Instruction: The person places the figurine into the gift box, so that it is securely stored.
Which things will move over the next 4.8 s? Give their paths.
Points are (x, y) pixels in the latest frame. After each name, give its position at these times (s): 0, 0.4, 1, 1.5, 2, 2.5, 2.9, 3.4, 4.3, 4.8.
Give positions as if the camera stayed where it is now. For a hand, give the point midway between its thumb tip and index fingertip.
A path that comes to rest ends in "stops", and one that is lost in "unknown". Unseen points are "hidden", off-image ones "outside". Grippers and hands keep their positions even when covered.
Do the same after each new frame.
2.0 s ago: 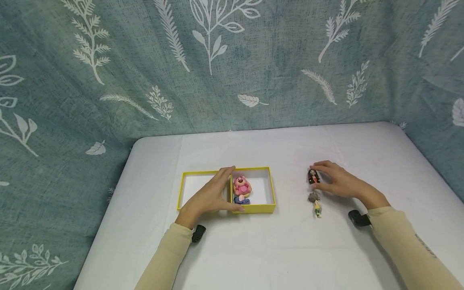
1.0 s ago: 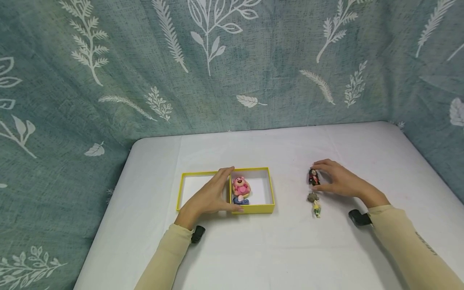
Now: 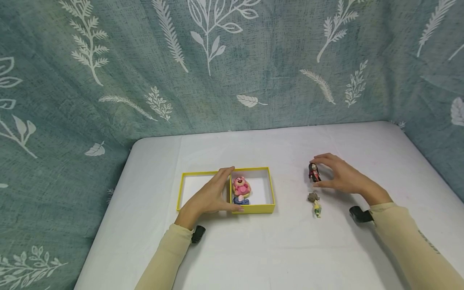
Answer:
black-haired figurine in black and red robe: (315, 172) (310, 170) (280, 171) (258, 185) stops
right hand: (314, 173) (310, 170) (281, 172) (261, 186) stops

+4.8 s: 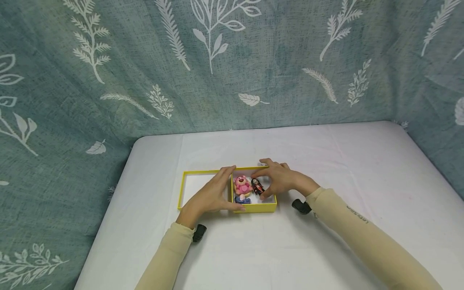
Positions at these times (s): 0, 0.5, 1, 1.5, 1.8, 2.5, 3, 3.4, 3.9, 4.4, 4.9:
grey-haired figurine in yellow shirt: (317, 204) (317, 204) (317, 204) (317, 204) (317, 204) (317, 204) (317, 204) (317, 204) (317, 200) (313, 197) (312, 194)
right hand: (260, 186) (260, 185) (269, 179) (285, 182) (300, 185) (308, 196) (312, 198) (314, 201) (314, 199) (311, 197) (311, 195)

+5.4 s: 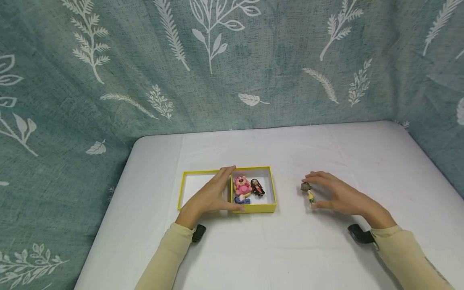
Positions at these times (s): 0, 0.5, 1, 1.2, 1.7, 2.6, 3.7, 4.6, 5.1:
grey-haired figurine in yellow shirt: (309, 193) (302, 189) (290, 181) (284, 179) (267, 179) (257, 186) (257, 192) (258, 196) (258, 198)
right hand: (309, 193) (303, 189) (293, 182) (286, 180) (270, 179) (260, 186) (261, 193) (263, 195) (264, 196)

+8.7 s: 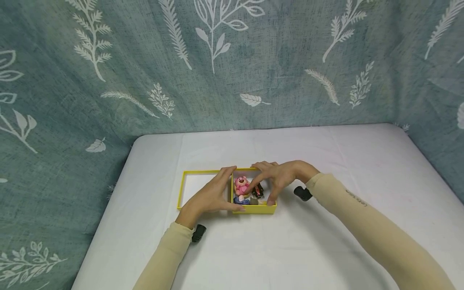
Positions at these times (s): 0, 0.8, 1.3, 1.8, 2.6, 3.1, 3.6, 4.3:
left hand: (246, 185) (246, 185) (246, 185) (230, 174) (196, 179) (198, 185) stops
right hand: (262, 197) (260, 194) (259, 195) (257, 186) (227, 183) (225, 193) (225, 198) (224, 197)

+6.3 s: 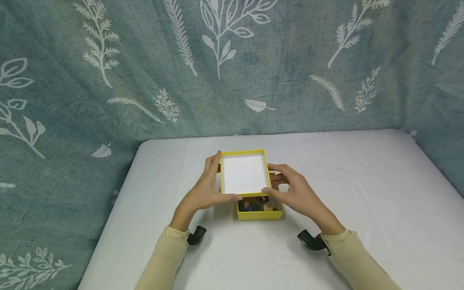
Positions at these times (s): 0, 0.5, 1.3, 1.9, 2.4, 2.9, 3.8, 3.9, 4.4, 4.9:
yellow gift box lid: (244, 173) (252, 172) (255, 171) (254, 163) (262, 159) (264, 170) (263, 177) (264, 178) (263, 183) (262, 190)
left hand: (235, 172) (243, 173) (245, 173) (245, 167) (247, 172) (249, 179) (251, 181) (251, 181) (250, 183) (250, 187)
right hand: (268, 178) (275, 175) (277, 172) (279, 167) (288, 157) (283, 165) (278, 173) (278, 176) (277, 181) (277, 185)

